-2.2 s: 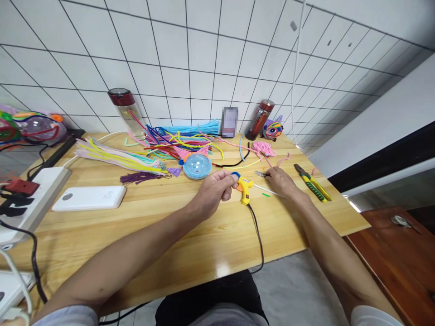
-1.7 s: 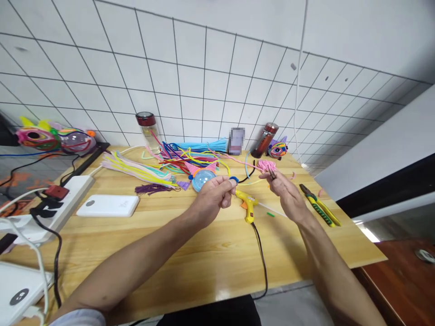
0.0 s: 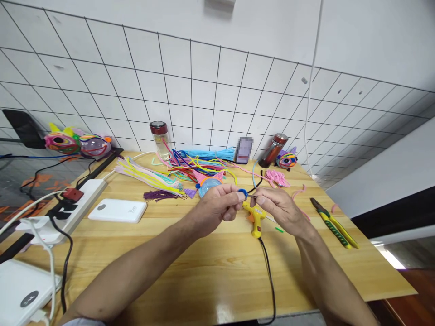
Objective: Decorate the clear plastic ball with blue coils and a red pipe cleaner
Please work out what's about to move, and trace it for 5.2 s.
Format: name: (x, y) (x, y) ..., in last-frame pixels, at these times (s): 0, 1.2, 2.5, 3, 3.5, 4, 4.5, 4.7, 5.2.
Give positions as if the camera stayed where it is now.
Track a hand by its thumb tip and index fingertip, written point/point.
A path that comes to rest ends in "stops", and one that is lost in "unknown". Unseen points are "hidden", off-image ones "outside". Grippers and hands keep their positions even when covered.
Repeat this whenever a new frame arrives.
small blue pipe cleaner coil: (243, 194) (249, 200) (254, 220) (258, 215) (250, 209) (247, 206) stops
small black thread snips: (254, 197) (261, 185) hidden hidden hidden (277, 212) stops
left hand: (251, 194)/(236, 202) (253, 203)/(240, 206) (259, 227)/(249, 225) (259, 218)/(251, 220) (252, 212)/(246, 214) (248, 213)/(248, 211) (245, 208)/(247, 202) (245, 207)/(248, 207) (246, 210)/(249, 198)
right hand: (256, 197)/(253, 209) (262, 183)/(255, 191) (256, 222)/(252, 218) (259, 218)/(253, 212) (251, 211)/(249, 206) (247, 205)/(249, 210) stops

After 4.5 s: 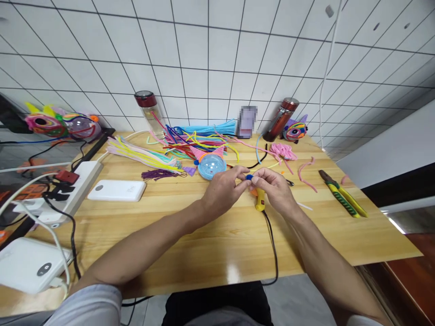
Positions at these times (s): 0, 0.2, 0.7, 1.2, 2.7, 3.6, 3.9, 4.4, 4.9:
small blue pipe cleaner coil: (249, 177) (250, 178) (250, 177) (249, 181) (249, 174) (242, 158) (234, 147) (237, 151) (238, 154)
small black thread snips: (289, 182) (289, 182) (289, 182) (289, 182) (289, 182) (269, 156) (257, 149) (252, 154) (252, 159)
left hand: (247, 181)/(250, 176) (248, 181)/(251, 181) (248, 184)/(252, 172) (245, 181)/(254, 180) (252, 175)/(247, 180) (249, 159)/(239, 171) (242, 146)/(231, 161) (244, 149)/(233, 165) (246, 150)/(234, 167)
right hand: (249, 177)/(252, 181) (250, 177)/(252, 181) (249, 175)/(252, 181) (248, 178)/(250, 183) (278, 172)/(279, 168) (272, 162)/(266, 161) (260, 154)/(254, 157) (257, 160)/(251, 162) (258, 161)/(252, 167)

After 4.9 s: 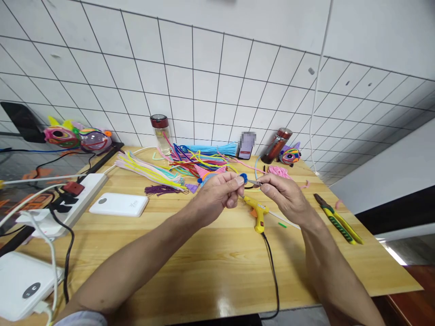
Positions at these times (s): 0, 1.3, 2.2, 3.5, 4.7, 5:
small blue pipe cleaner coil: (243, 178) (245, 180) (255, 201) (218, 211) stops
small black thread snips: (256, 184) (260, 184) hidden hidden (263, 207) (263, 207)
yellow hot glue gun: (258, 211) (258, 211) (258, 211) (263, 202) (244, 210) (243, 210)
left hand: (251, 177)/(239, 189) (249, 180)/(240, 190) (260, 204)/(249, 209) (218, 211)/(216, 220) stops
right hand: (259, 184)/(253, 189) (265, 183)/(254, 191) (260, 209)/(258, 194) (260, 213)/(266, 211) (245, 217)/(247, 224) (244, 218)/(246, 224)

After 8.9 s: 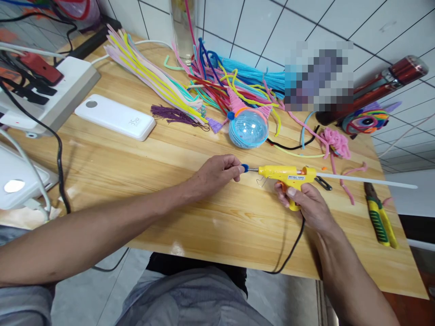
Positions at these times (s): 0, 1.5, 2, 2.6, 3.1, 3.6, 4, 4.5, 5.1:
yellow hot glue gun: (288, 177) (289, 178) (289, 176) (289, 176) (289, 177) (292, 177) (292, 176) (307, 181) (287, 192)
right hand: (286, 188)/(276, 190) (287, 188)/(277, 189) (287, 188)/(278, 189) (287, 187)/(278, 188) (286, 187)/(277, 188) (288, 187)/(276, 187) (289, 188)/(277, 188) (301, 180)/(290, 186) (286, 193)/(287, 200)

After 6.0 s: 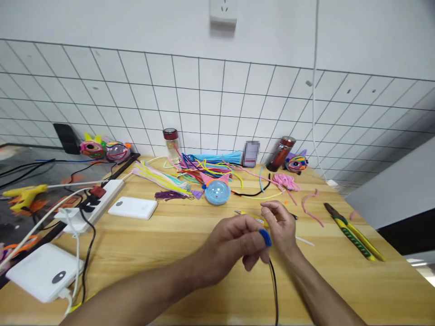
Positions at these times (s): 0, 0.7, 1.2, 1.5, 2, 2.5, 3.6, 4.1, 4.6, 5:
small blue pipe cleaner coil: (265, 237) (253, 212) (255, 214) stops
left hand: (270, 233)/(261, 246) (257, 211)/(253, 225) (259, 214)/(256, 226) (259, 216)/(257, 230) (258, 221)/(259, 230) (253, 218)/(250, 216) (253, 218)/(254, 219) (254, 218)/(254, 219) (253, 218)/(251, 216) (254, 217)/(253, 221)
right hand: (263, 207)/(261, 207) (255, 216)/(258, 218) (258, 216)/(258, 215) (259, 215)/(259, 215) (260, 215)/(259, 217) (258, 212)/(257, 215) (256, 214)/(256, 217) stops

